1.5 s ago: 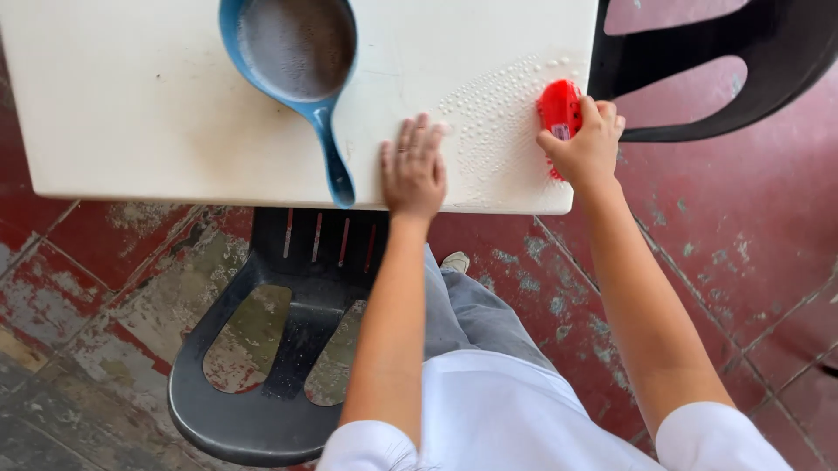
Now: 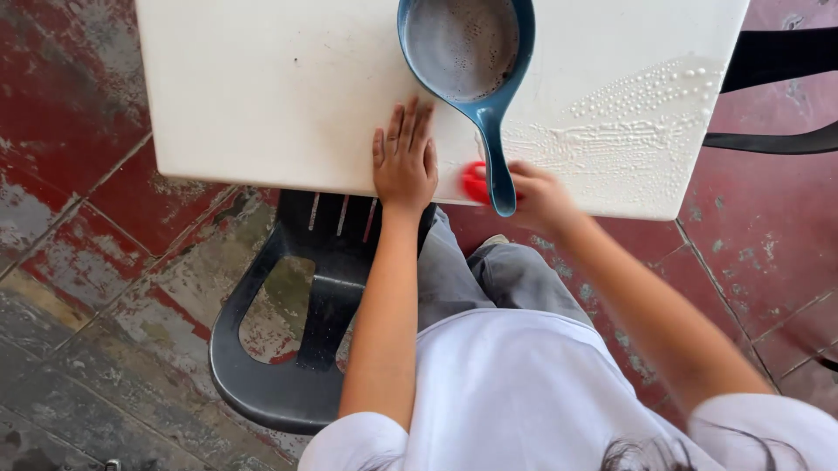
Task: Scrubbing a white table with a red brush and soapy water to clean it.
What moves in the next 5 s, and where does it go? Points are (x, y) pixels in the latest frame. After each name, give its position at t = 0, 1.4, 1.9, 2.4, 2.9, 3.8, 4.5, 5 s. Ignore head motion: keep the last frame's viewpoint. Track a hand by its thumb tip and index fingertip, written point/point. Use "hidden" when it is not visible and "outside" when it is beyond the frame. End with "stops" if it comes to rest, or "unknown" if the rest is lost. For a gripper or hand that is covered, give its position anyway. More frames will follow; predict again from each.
red scrub brush: (482, 183) (563, 216) (606, 196) (534, 173) (556, 174) (454, 138) outside (415, 126)
blue plastic water dipper: (467, 55) (467, 55) (467, 55) (467, 55) (463, 47) (251, 64) outside (210, 5)
left hand: (426, 141)/(424, 105) (431, 138)/(424, 99) (436, 138)/(428, 100) (448, 146)/(435, 112) (470, 105)/(478, 118) (296, 111)/(300, 132) (228, 85)/(182, 49) (371, 138)/(363, 93)
right hand: (491, 209)/(488, 172) (537, 221)/(565, 196) (585, 196)/(589, 194) (517, 187)/(545, 167) (548, 164)/(575, 152) (438, 142)/(457, 110) outside (411, 138)/(440, 113)

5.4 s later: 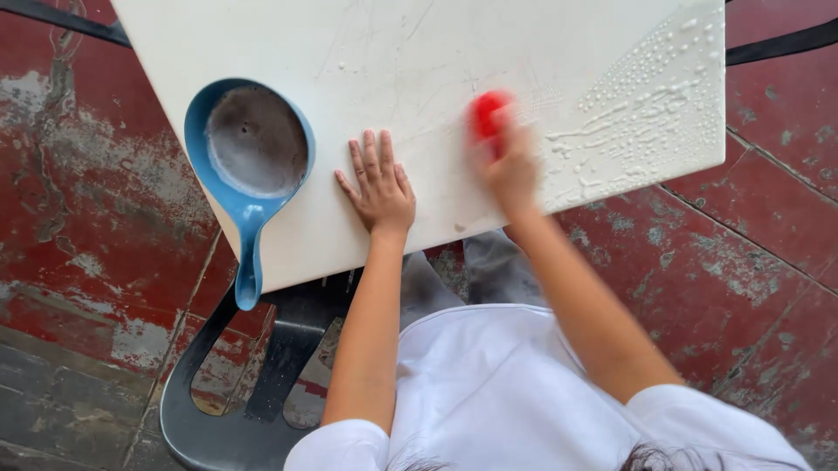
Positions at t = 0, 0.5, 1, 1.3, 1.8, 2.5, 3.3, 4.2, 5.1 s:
red scrub brush: (492, 124) (444, 168) (427, 147) (553, 84) (491, 90) (514, 86) (429, 112) (545, 95) (535, 69)
left hand: (398, 166)/(383, 131) (392, 158)/(382, 125) (394, 149)/(383, 115) (394, 146)/(382, 108) (393, 144)/(380, 105) (394, 142)/(380, 104) (392, 139)/(377, 101) (440, 120)/(423, 78) (477, 109)/(474, 65)
right hand: (478, 139)/(498, 118) (457, 176)/(469, 139) (423, 165)/(438, 126) (512, 93)/(550, 67) (467, 106)/(502, 75) (482, 102)/(513, 74) (422, 130)/(452, 90) (525, 111)/(559, 73) (519, 97)/(552, 53)

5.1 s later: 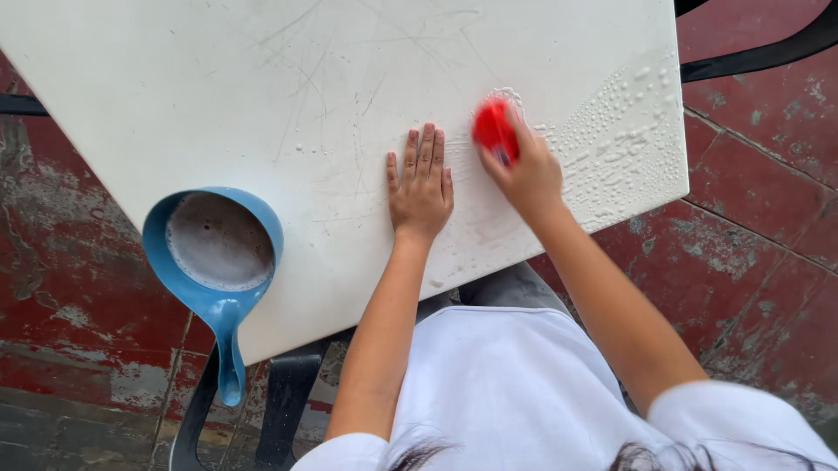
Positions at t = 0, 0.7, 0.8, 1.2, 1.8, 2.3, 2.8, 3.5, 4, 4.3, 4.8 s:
red scrub brush: (496, 132) (501, 187) (512, 207) (478, 183) (535, 161) (474, 199) (535, 122) (418, 195) (397, 187) (393, 185) (370, 213)
left hand: (444, 170)/(436, 130) (443, 171)/(435, 133) (444, 171)/(436, 133) (443, 168)/(435, 130) (441, 167)/(436, 130) (441, 168)/(435, 131) (440, 166)/(435, 130) (373, 191)/(363, 159) (350, 209)/(343, 181) (341, 217)/(338, 190) (338, 217)/(336, 193)
right hand: (483, 160)/(512, 115) (486, 199)/(513, 154) (496, 214)/(520, 171) (475, 195)/(494, 150) (515, 181)/(547, 146) (475, 207)/(500, 167) (511, 148)/(536, 108) (425, 206)/(429, 159) (400, 208)/(402, 163) (399, 198)/(405, 155) (371, 227)/(378, 183)

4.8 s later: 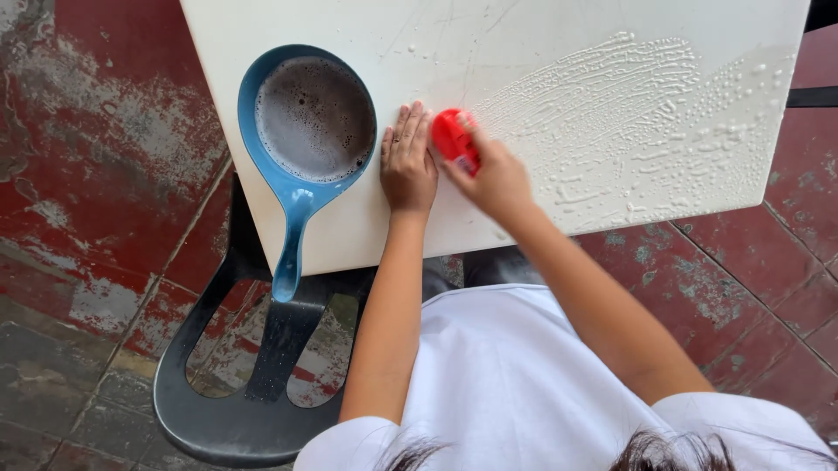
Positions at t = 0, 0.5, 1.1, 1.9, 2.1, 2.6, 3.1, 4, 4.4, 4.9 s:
red scrub brush: (457, 143) (519, 99) (468, 149) (462, 155) (551, 79) (492, 124) (453, 165) (461, 133) (477, 89) (490, 77)
right hand: (454, 159)/(476, 112) (495, 127)/(522, 93) (467, 155)/(484, 111) (470, 159)/(485, 114) (516, 115)/(541, 69) (485, 144)/(510, 97) (458, 176)/(471, 130) (463, 161)/(458, 113) (465, 136)/(468, 86) (478, 112)/(493, 65)

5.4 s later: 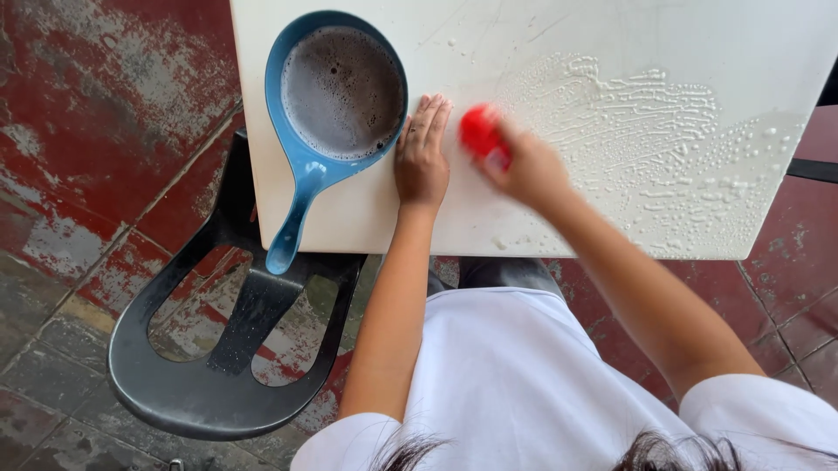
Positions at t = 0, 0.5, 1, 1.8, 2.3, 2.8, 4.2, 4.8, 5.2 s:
red scrub brush: (486, 137) (560, 58) (534, 66) (529, 66) (473, 152) (436, 154) (591, 154) (620, 206) (599, 168)
left hand: (425, 139)/(445, 102) (423, 137)/(444, 101) (427, 136)/(446, 102) (425, 132)/(445, 98) (452, 124)/(442, 95) (463, 170)/(415, 109) (566, 181)/(592, 128) (617, 235)/(628, 182) (550, 178)/(570, 142)
right hand: (483, 160)/(494, 116) (543, 85)/(571, 43) (510, 108)/(538, 57) (504, 100)/(530, 56) (482, 124)/(501, 96) (595, 199)/(594, 185) (594, 219)/(595, 206) (606, 204)/(601, 211) (581, 166)/(637, 159)

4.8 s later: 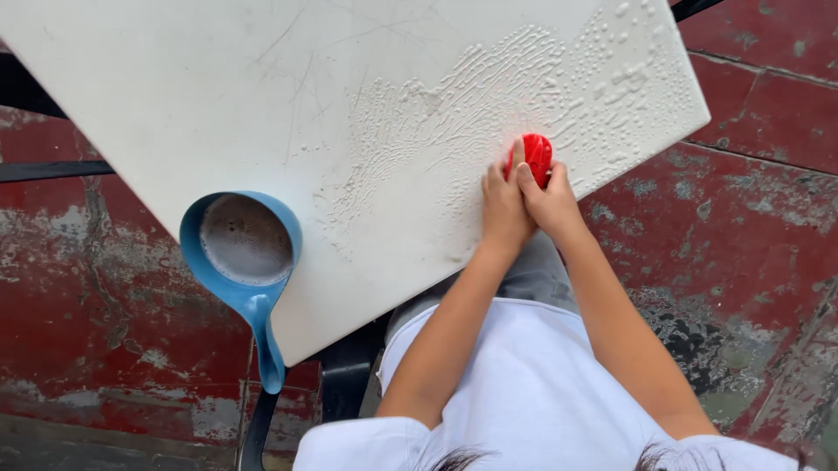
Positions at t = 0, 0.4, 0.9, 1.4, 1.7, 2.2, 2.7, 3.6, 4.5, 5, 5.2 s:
red scrub brush: (530, 162) (488, 146) (417, 116) (398, 67) (421, 145) (396, 173) (386, 135) (394, 194) (366, 228) (366, 225) (381, 136)
left hand: (544, 189)/(516, 142) (452, 181)/(443, 146) (402, 170)/(383, 136) (396, 155)/(380, 123) (393, 153)/(377, 120) (368, 184)/(353, 158) (366, 190)/(353, 162) (364, 187)/(352, 157) (341, 237)/(338, 216) (332, 239)/(309, 216) (333, 239)/(310, 216)
right hand: (515, 170)/(526, 172) (471, 155)/(514, 117) (405, 136)/(423, 91) (392, 103)/(408, 61) (411, 157)/(425, 111) (390, 192)/(392, 147) (387, 163)/(391, 120) (402, 193)/(404, 148) (375, 238)/(369, 199) (371, 232)/(361, 192) (372, 173)/(376, 136)

